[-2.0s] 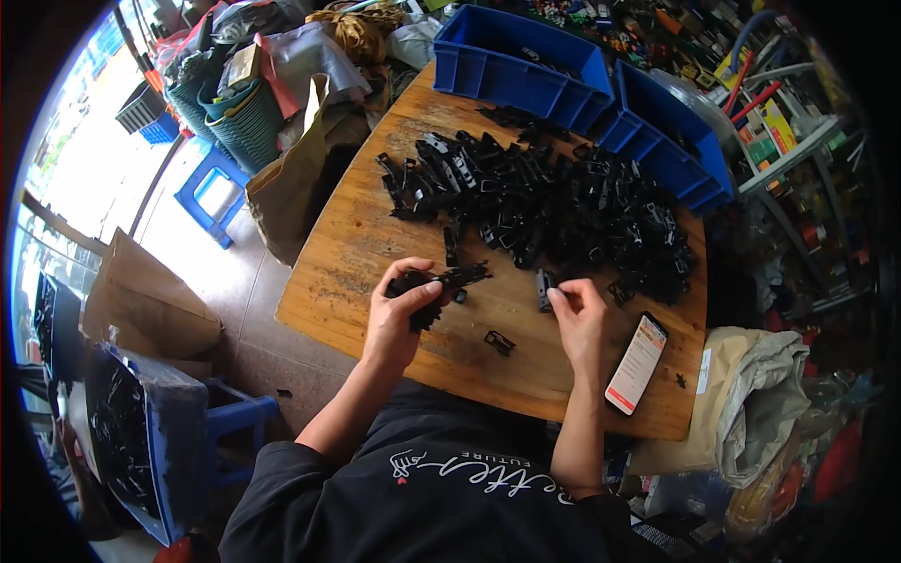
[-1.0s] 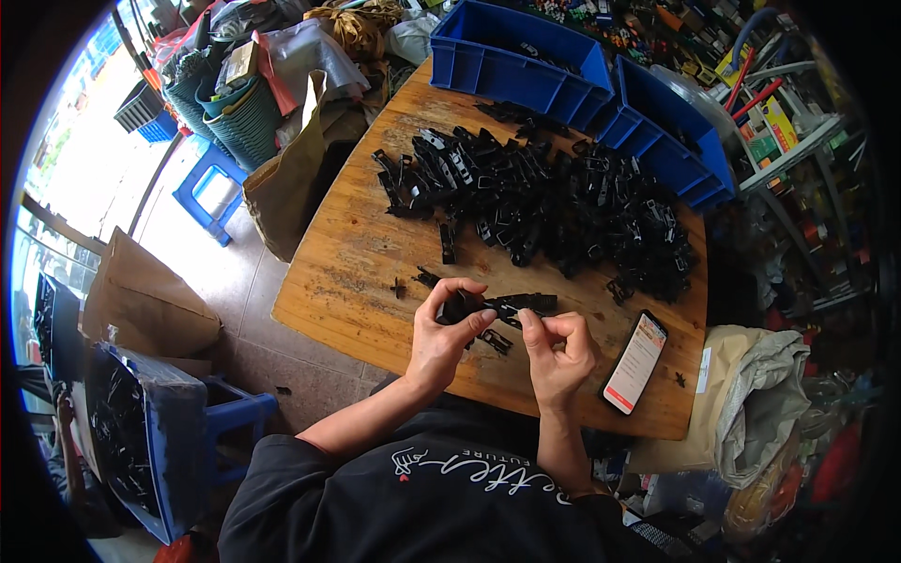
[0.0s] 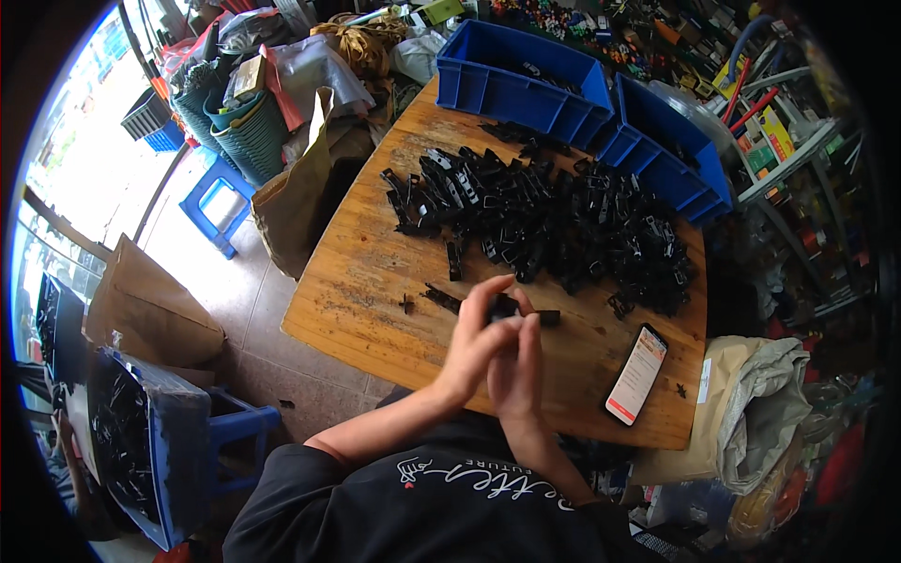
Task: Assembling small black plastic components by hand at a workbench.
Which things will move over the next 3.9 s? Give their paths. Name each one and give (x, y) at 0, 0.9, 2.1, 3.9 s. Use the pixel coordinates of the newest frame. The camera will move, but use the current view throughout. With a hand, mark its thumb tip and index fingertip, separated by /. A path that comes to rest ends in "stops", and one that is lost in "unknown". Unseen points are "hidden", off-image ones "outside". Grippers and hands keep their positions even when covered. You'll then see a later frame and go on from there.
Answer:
black plastic cover: (545, 318) (545, 318) (562, 307) (517, 317)
left hand: (519, 327)/(511, 283) (419, 253)/(432, 231) (476, 319)/(481, 302) (498, 326)/(501, 301)
right hand: (537, 319)/(512, 292) (692, 188)/(673, 171) (566, 324)/(570, 318) (526, 318)/(539, 314)

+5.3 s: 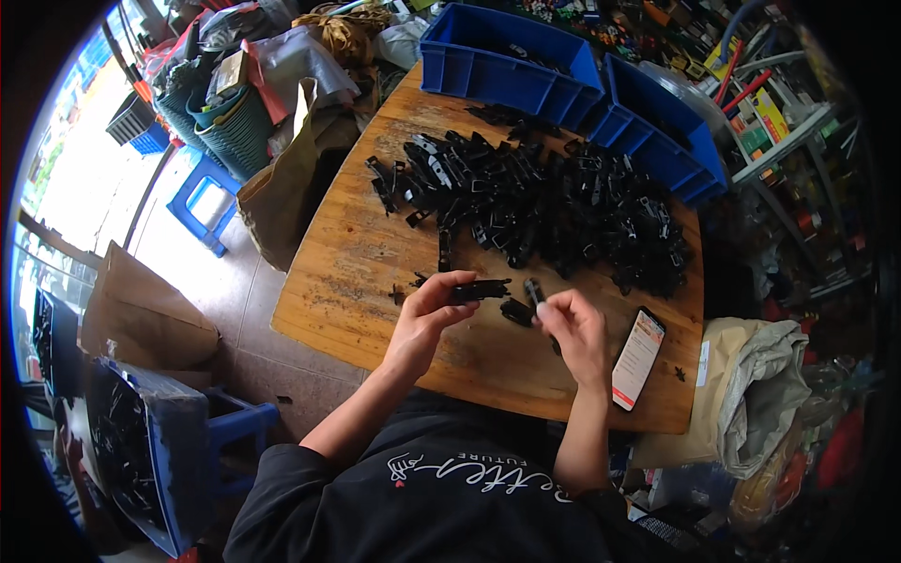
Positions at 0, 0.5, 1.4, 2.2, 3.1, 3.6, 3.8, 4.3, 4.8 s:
small black slotted clip: (534, 294) (501, 323) hidden hidden hidden hidden hidden hidden hidden
black plastic cover: (517, 312) (517, 312) (517, 312) (517, 312) (519, 311) (534, 307) (516, 309) (502, 319) hidden
bunch of black plastic clips: (476, 290) (484, 306) (443, 265) (461, 297) (420, 277) (466, 301) (470, 311) (464, 310) (373, 234)
left hand: (463, 310)/(471, 276) (486, 320)/(482, 294) (444, 271)/(448, 257) (467, 309)/(470, 286) (425, 283)/(426, 263) (470, 316)/(474, 290) (485, 324)/(486, 298) (480, 316)/(472, 296) (383, 216)/(384, 206)
right hand: (539, 308)/(542, 311) (517, 319)/(524, 309) (560, 337)/(570, 322) (553, 315)/(562, 317) (511, 319)/(521, 304) (536, 311)/(550, 302) (516, 317)/(534, 316) (513, 322)/(513, 317) (499, 322)/(509, 301)

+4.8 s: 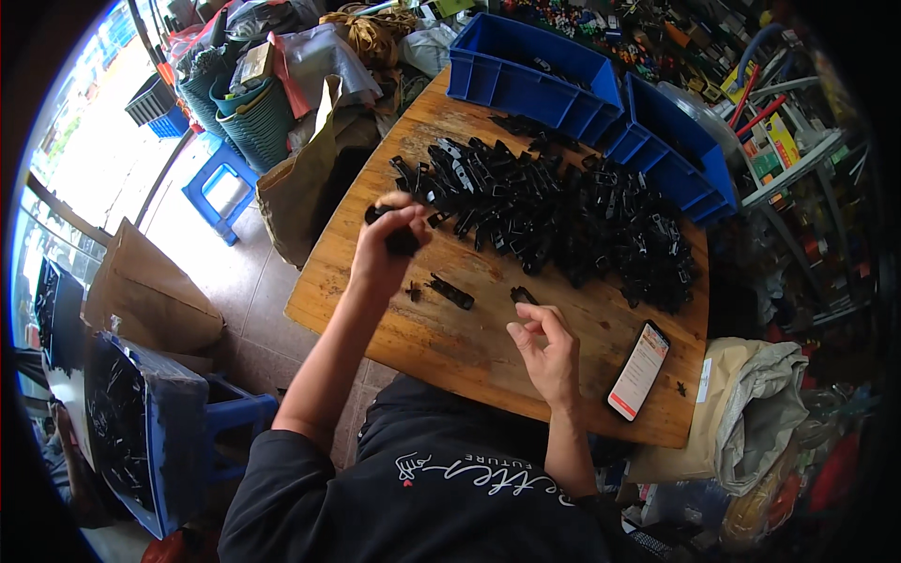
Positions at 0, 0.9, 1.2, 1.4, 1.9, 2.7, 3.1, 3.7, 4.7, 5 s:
long black plastic lever: (450, 291) (466, 293) (530, 335) stops
bunch of black plastic clips: (396, 231) (403, 258) (414, 279) (432, 282) (459, 298) (468, 303) (476, 314) (455, 294) (486, 314) (479, 312)
black plastic frame piece: (524, 297) (524, 297) (524, 297) (524, 297) (524, 297) (524, 297) (524, 297) (524, 310) (522, 326) (519, 324)
small black slotted clip: hidden hidden (633, 293) (624, 295) (555, 303) (537, 311) (509, 311) hidden hidden hidden
left hand: (407, 214)/(408, 205) (405, 251)/(415, 237) (411, 266)/(421, 256) (431, 271)/(438, 262) (470, 290)/(471, 276) (478, 302)/(483, 287) (494, 316)/(493, 301) (462, 290)/(462, 273) (504, 326)/(497, 301) (498, 315)/(486, 295)
right hand: (512, 325)/(522, 306) (469, 323)/(469, 302) (629, 296)/(638, 293) (621, 299)/(629, 303) (565, 310)/(568, 307) (548, 310)/(558, 306) (525, 310)/(539, 293) (530, 312)/(527, 301) (532, 322)/(534, 311) (514, 339)/(515, 334)

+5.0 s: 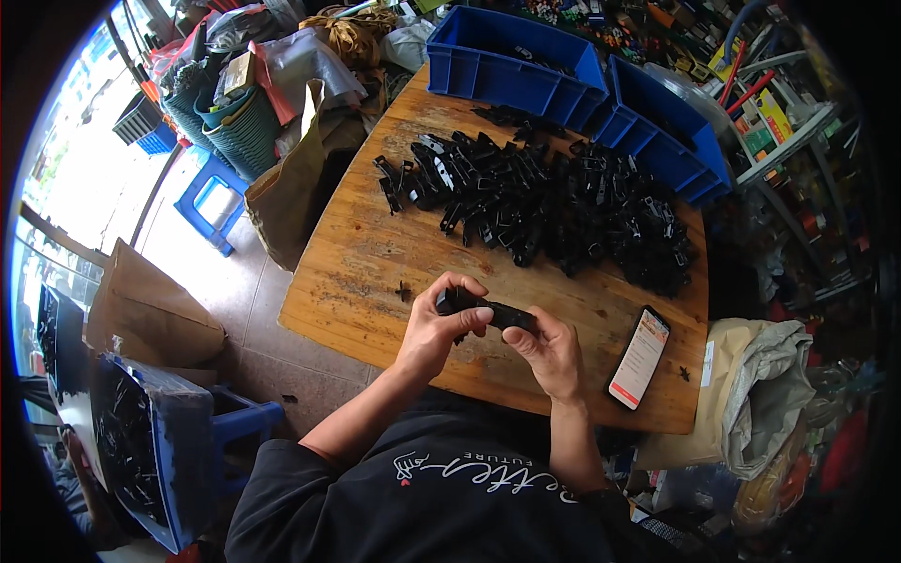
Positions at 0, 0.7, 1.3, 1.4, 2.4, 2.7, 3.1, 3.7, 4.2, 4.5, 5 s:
bunch of black plastic clips: (472, 308) (537, 309) hidden hidden hidden hidden hidden hidden hidden hidden hidden
bunch of black plastic clips: hidden hidden (401, 225) (409, 229) (541, 345) (519, 312) (512, 300) (509, 313) (495, 295) (496, 293) (501, 301)
small black slotted clip: hidden hidden hidden hidden (589, 318) (588, 318) (582, 312) (528, 311) hidden hidden hidden
black plastic cover: hidden hidden hidden hidden hidden hidden hidden hidden (548, 297) (538, 295) (521, 314)
left hand: (491, 311)/(478, 291) (558, 322)/(543, 249) (386, 227)/(400, 211) (390, 229)/(403, 214) (529, 346)/(536, 336) (503, 305)/(513, 307) (489, 300)/(503, 292) (510, 324)/(518, 294) (476, 301)/(486, 280) (475, 301)/(484, 278) (492, 322)/(505, 284)
right hand: (508, 334)/(510, 328) (563, 284)/(514, 263) (672, 156)/(659, 147) (635, 202)/(631, 189) (594, 270)/(600, 248) (594, 328)/(595, 320) (572, 322)/(585, 321) (532, 310)/(546, 289) (557, 303)/(565, 289) (541, 306)/(546, 294) (529, 319)/(534, 307)

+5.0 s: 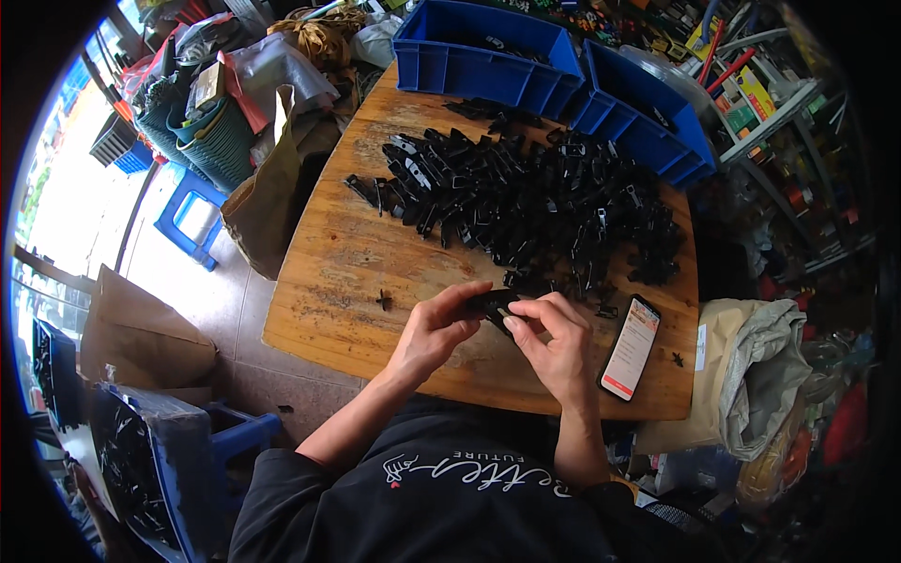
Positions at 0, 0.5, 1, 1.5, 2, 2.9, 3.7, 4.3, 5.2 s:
bunch of black plastic clips: (484, 303) (485, 308) (487, 314) (449, 315) (474, 314) (463, 306) (459, 311) (460, 302) (450, 301)
small black slotted clip: (607, 311) (607, 311) (607, 311) (607, 311) (610, 307) (516, 303) (488, 313) hidden hidden
left hand: (477, 324)/(487, 284) (483, 328)/(488, 288) (484, 313)/(484, 291) (461, 310)/(472, 295) (470, 316)/(481, 299) (480, 319)/(475, 293) (469, 317)/(473, 293) (464, 313)/(470, 285) (449, 305)/(457, 282)
right hand: (514, 320)/(518, 307) (513, 326)/(515, 310) (512, 328)/(505, 322) (502, 329)/(513, 306) (601, 302)/(617, 306) (529, 307)/(537, 297) (506, 299)/(525, 277) (572, 283)/(574, 276) (575, 310)/(572, 300)

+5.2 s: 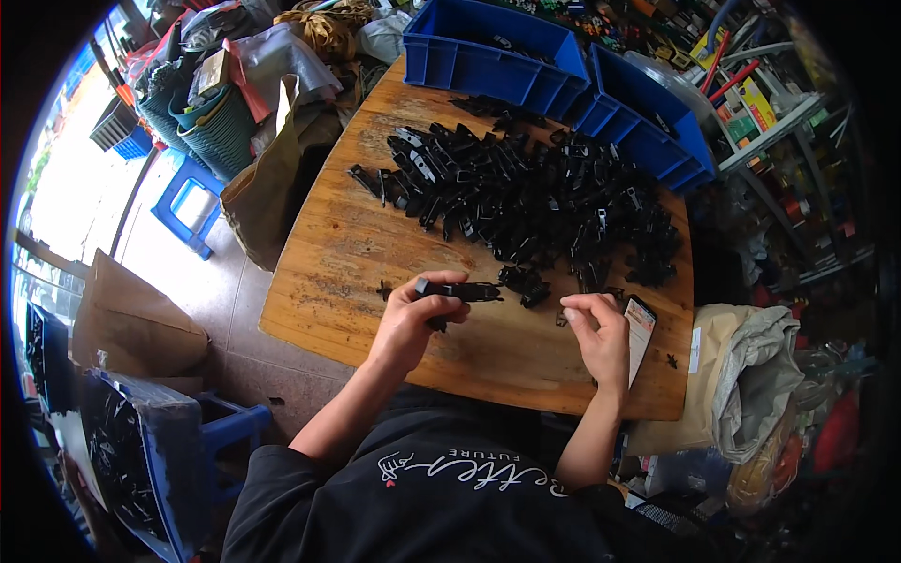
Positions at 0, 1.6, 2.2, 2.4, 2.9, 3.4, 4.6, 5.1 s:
bunch of black plastic clips: (450, 294) (462, 309) (451, 322) (423, 308) (396, 250) (400, 225) (438, 288) (453, 304)
black plastic frame piece: (565, 317) (508, 310) (475, 330) hidden hidden hidden hidden hidden
black plastic cover: hidden hidden (517, 285) (511, 286) (494, 303) (494, 303) (494, 303) hidden
small black slotted clip: hidden hidden hidden hidden hidden (490, 338) (527, 286) (492, 300)
left hand: (449, 299)/(458, 276) (474, 316)/(483, 290) (452, 308)/(463, 301) (414, 277)/(432, 279) (431, 257)/(425, 242) (406, 233)/(402, 214) (455, 292)/(455, 270) (473, 310)/(477, 287)
right hand: (573, 308)/(571, 298) (497, 326)/(510, 295) (497, 330)/(488, 320) (504, 306)/(514, 272) (518, 309)/(529, 296) (492, 331)/(498, 315) (540, 293)/(543, 288) (516, 292)/(526, 271)

